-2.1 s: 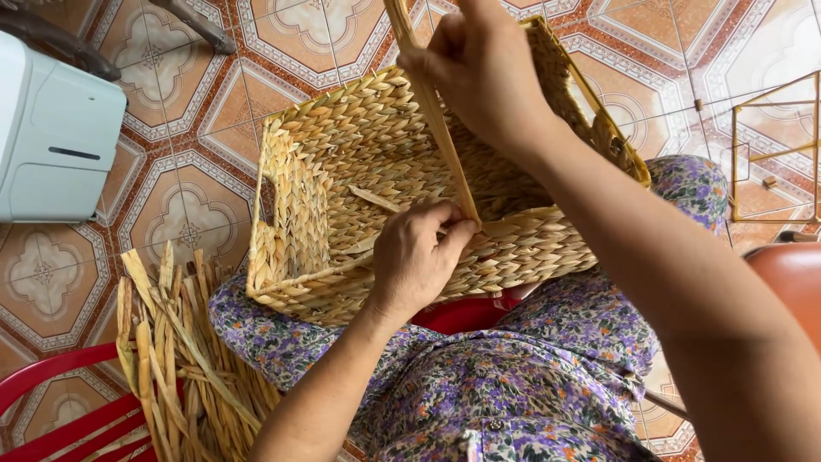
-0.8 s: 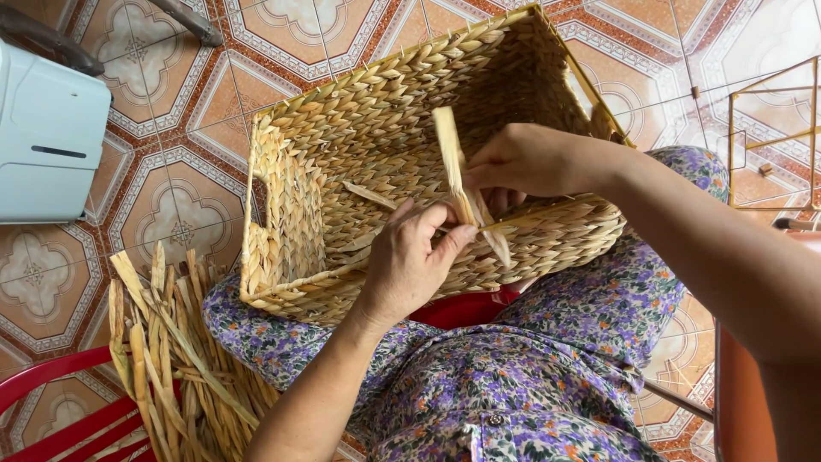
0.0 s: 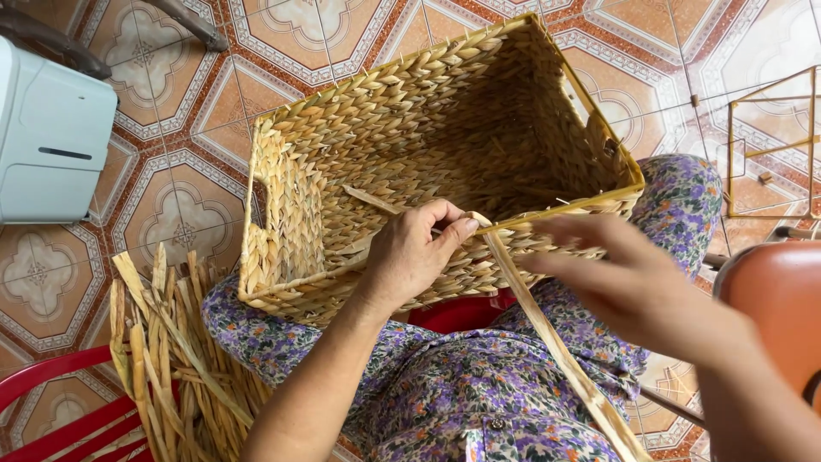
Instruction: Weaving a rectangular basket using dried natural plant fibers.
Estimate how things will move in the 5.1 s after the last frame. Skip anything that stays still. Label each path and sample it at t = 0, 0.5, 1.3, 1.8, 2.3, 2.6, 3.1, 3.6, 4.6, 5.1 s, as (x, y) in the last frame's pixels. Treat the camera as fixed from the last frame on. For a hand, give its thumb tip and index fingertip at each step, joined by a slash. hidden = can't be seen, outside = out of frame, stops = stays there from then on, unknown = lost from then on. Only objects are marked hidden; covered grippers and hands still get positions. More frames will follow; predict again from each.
dried fiber weaving strip: (554, 340) (626, 305) (510, 82) (500, 130) (474, 168) (496, 167) (567, 333) (617, 296) (492, 99) (495, 115)
left hand: (474, 223)/(466, 230) (477, 246)/(476, 224) (489, 206)/(477, 215) (509, 230)/(491, 219) (491, 236)/(476, 215) (488, 210)/(481, 219) (488, 210)/(480, 218) (485, 238)/(479, 227) (493, 203)/(484, 217) (480, 202)/(471, 221)
right hand: (571, 300)/(543, 278) (591, 272)/(564, 263) (515, 35)/(504, 29) (499, 108)/(493, 126) (496, 168)/(498, 181) (525, 241)/(512, 222) (574, 268)/(539, 250) (567, 293)/(556, 289) (486, 69)/(478, 56) (506, 82)/(496, 99)

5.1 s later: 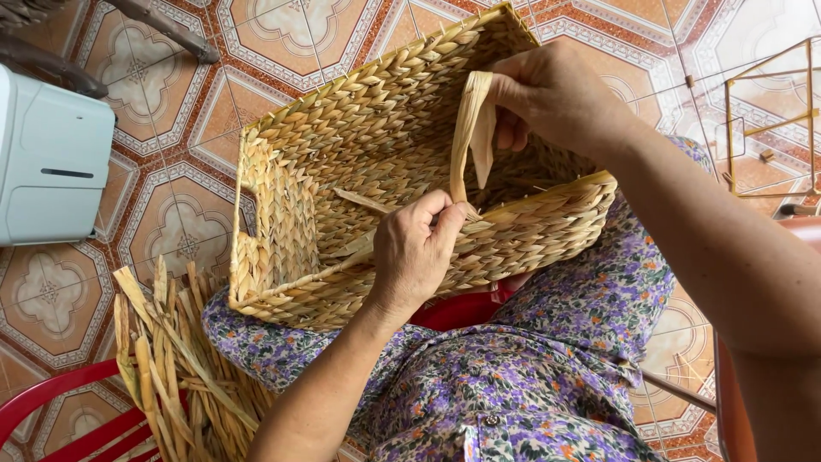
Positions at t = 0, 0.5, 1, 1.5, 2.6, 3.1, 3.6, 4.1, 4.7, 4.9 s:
dried fiber weaving strip: (473, 115) (457, 137) (461, 161) (474, 183) (633, 319) (471, 113) (480, 142) (479, 186) (575, 281) (552, 319)
left hand: (465, 203)/(458, 223) (467, 208)/(459, 222) (490, 229)/(463, 210) (486, 210)/(473, 220) (468, 224)/(479, 211) (479, 201)/(468, 212) (493, 227)/(471, 213) (490, 214)/(473, 212) (485, 206)/(463, 203) (490, 206)/(470, 204)
right hand: (481, 83)/(474, 99) (471, 117)/(469, 137) (470, 140)/(477, 167) (508, 247)/(500, 225) (541, 262)/(521, 244) (463, 83)/(446, 70) (480, 103)/(471, 112) (476, 171)/(470, 174) (640, 315)/(626, 312) (533, 283)/(512, 268)

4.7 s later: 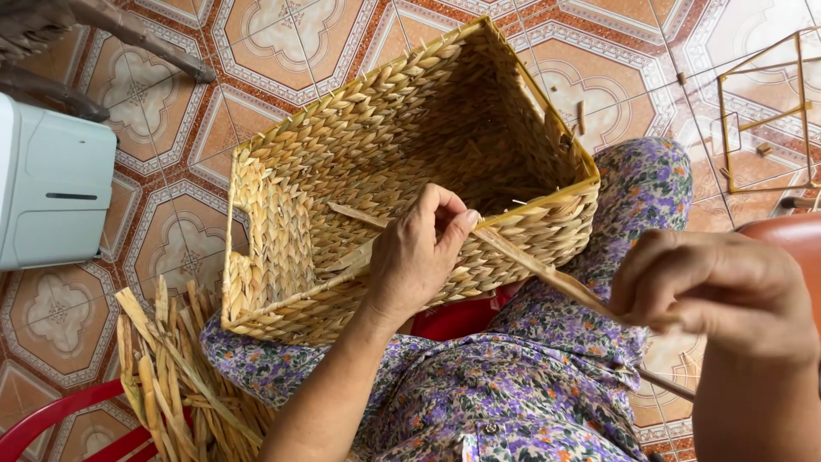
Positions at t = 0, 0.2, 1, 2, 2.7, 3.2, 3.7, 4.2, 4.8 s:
dried fiber weaving strip: (564, 285) (544, 323) (447, 122) (473, 176) (542, 263) (634, 242) (598, 290) (488, 122) (479, 170)
left hand: (475, 211)/(454, 209) (480, 211)/(461, 210) (478, 207)/(474, 216) (497, 231)/(472, 201) (481, 216)/(475, 225) (481, 220)/(470, 218) (498, 224)/(490, 214) (495, 208)/(474, 216) (497, 226)/(469, 208)
right hand: (627, 319)/(613, 316) (524, 287)/(504, 273) (446, 111)/(431, 77) (475, 163)/(474, 167) (582, 297)/(586, 295) (579, 245)/(562, 237) (527, 246)/(510, 228) (477, 119)/(455, 109) (477, 141)/(467, 133)

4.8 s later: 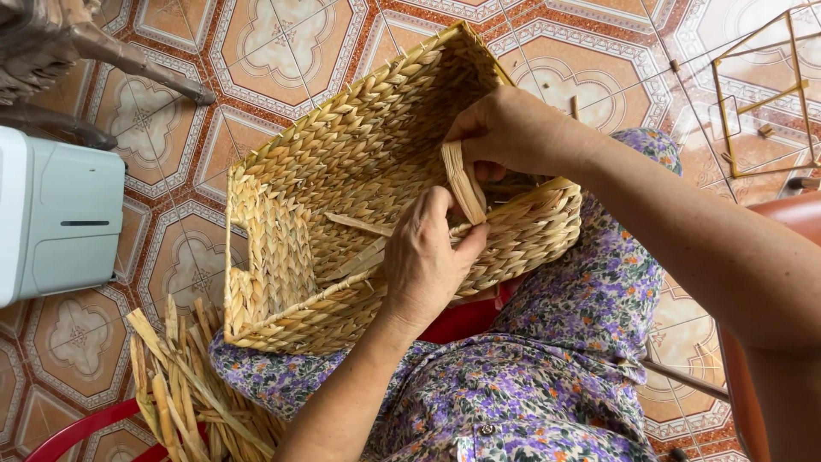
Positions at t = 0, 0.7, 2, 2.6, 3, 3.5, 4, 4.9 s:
dried fiber weaving strip: (459, 175) (473, 187) (535, 293) (546, 269) (541, 269) (514, 232) (462, 164) (466, 176)
left hand: (482, 227)/(453, 211) (478, 206)/(466, 216) (474, 219)/(470, 216) (470, 221)/(468, 213) (474, 218)/(475, 211) (480, 228)/(476, 209) (475, 206)/(471, 208) (493, 220)/(467, 206)
right hand: (455, 147)/(445, 139) (496, 252)/(493, 231) (506, 256)/(487, 220) (509, 196)/(500, 177) (562, 198)/(550, 190) (472, 223)/(450, 173) (469, 139)/(453, 128) (467, 162)/(460, 150)

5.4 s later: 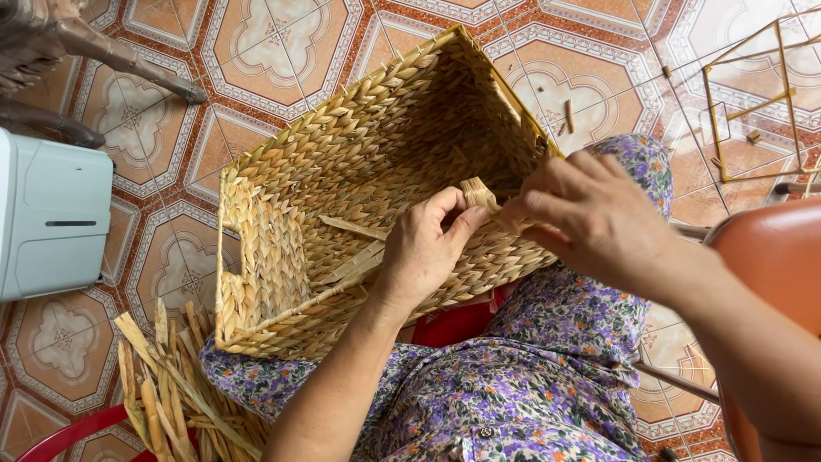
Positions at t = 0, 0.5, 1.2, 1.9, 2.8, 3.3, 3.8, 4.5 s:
dried fiber weaving strip: (482, 198) (522, 243) (469, 138) (475, 182) (479, 183) (481, 198) (493, 196) (499, 217)
left hand: (484, 209)/(479, 214) (483, 209)/(472, 223) (486, 216)/(475, 208) (505, 221)/(478, 204) (495, 219)/(476, 211) (493, 215)/(487, 207) (496, 206)/(478, 207) (507, 221)/(496, 204)
right hand: (521, 229)/(513, 209) (539, 248)/(513, 234) (464, 122)/(461, 96) (475, 162)/(468, 153) (481, 158)/(477, 155) (496, 194)/(494, 187) (515, 240)/(518, 231) (524, 227)/(526, 218)

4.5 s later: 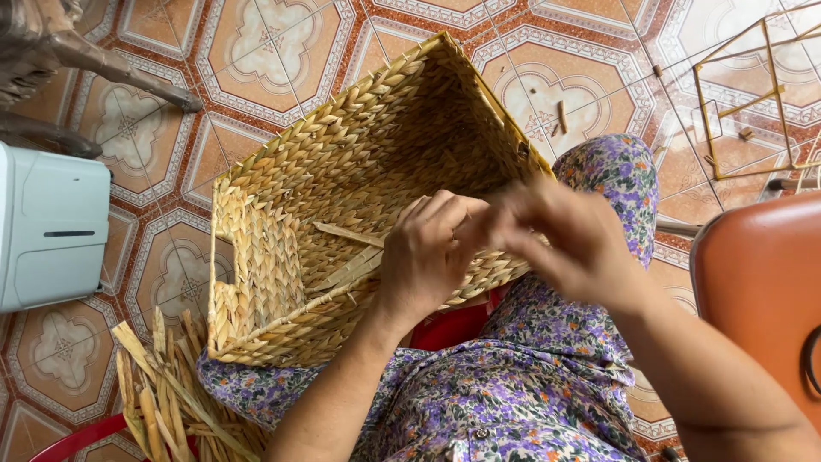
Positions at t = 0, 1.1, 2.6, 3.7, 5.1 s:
dried fiber weaving strip: (485, 225) (475, 186) (483, 195) (501, 217) (484, 194)
left hand: (493, 227)/(483, 211) (482, 202)/(487, 201) (478, 210)/(483, 208) (481, 208)/(477, 219) (507, 219)/(478, 211)
right hand: (508, 234)/(510, 225) (482, 173)/(475, 162) (513, 210)/(505, 185) (526, 239)/(504, 233) (482, 182)/(478, 176)

